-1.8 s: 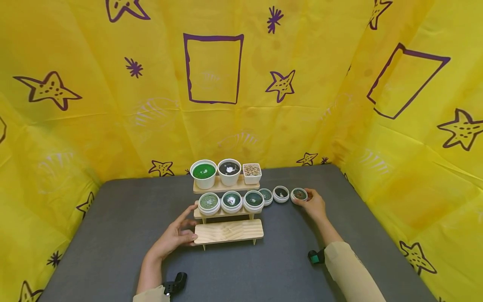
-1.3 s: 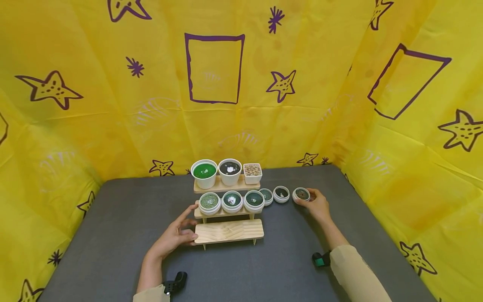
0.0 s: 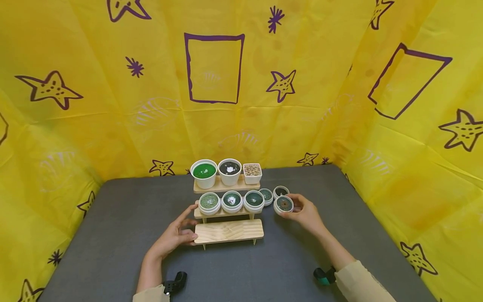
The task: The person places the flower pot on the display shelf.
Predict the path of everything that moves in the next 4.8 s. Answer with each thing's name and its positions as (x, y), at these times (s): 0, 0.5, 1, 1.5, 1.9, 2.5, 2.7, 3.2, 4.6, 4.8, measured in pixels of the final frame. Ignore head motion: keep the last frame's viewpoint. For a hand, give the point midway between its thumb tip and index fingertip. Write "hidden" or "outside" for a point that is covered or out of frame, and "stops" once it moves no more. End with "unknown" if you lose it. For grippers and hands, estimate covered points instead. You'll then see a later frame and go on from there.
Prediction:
small round white pot with teal top and brown center: (284, 205) (275, 217) (262, 227) (251, 229) (239, 230) (223, 231) (219, 231) (210, 230) stops
right hand: (281, 206) (271, 220) (258, 229) (247, 232) (235, 232) (219, 234) (215, 233) (205, 233) (222, 233) (231, 233)

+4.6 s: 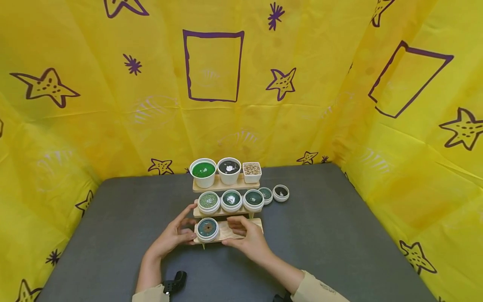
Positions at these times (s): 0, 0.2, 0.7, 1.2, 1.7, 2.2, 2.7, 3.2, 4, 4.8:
right hand: (221, 232) (231, 232) (253, 229) (276, 209) (285, 195) (284, 192) (282, 192) (281, 193) (281, 194) (283, 199)

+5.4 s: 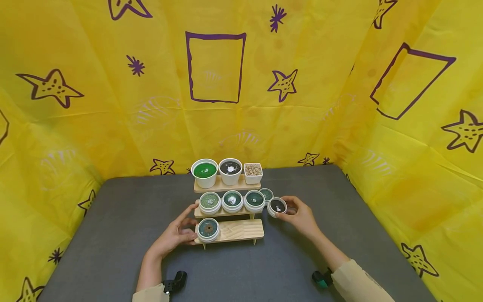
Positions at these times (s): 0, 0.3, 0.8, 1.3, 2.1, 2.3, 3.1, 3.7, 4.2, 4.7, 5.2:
small round white pot with dark navy top: (277, 207) (274, 212) (268, 221) (255, 229) (236, 227) stops
right hand: (277, 208) (273, 214) (268, 223) (252, 231) (234, 229) (232, 228) (230, 228) (231, 228) (244, 227) (260, 222) (268, 206)

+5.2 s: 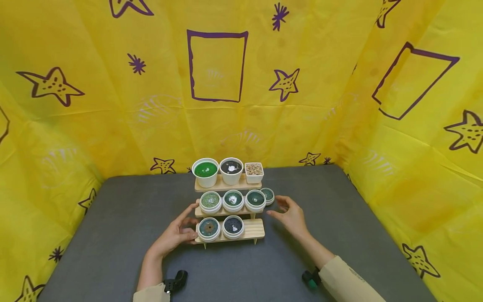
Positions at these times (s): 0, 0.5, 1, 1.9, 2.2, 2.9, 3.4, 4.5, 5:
small round white pot with gray-green top: (267, 195) (267, 195) (268, 195) (267, 196) (269, 196) (273, 200) (274, 206) (269, 222) (260, 226)
right hand: (269, 206) (267, 197) (267, 195) (265, 196) (266, 197) (271, 201) (273, 207) (268, 224) (258, 228)

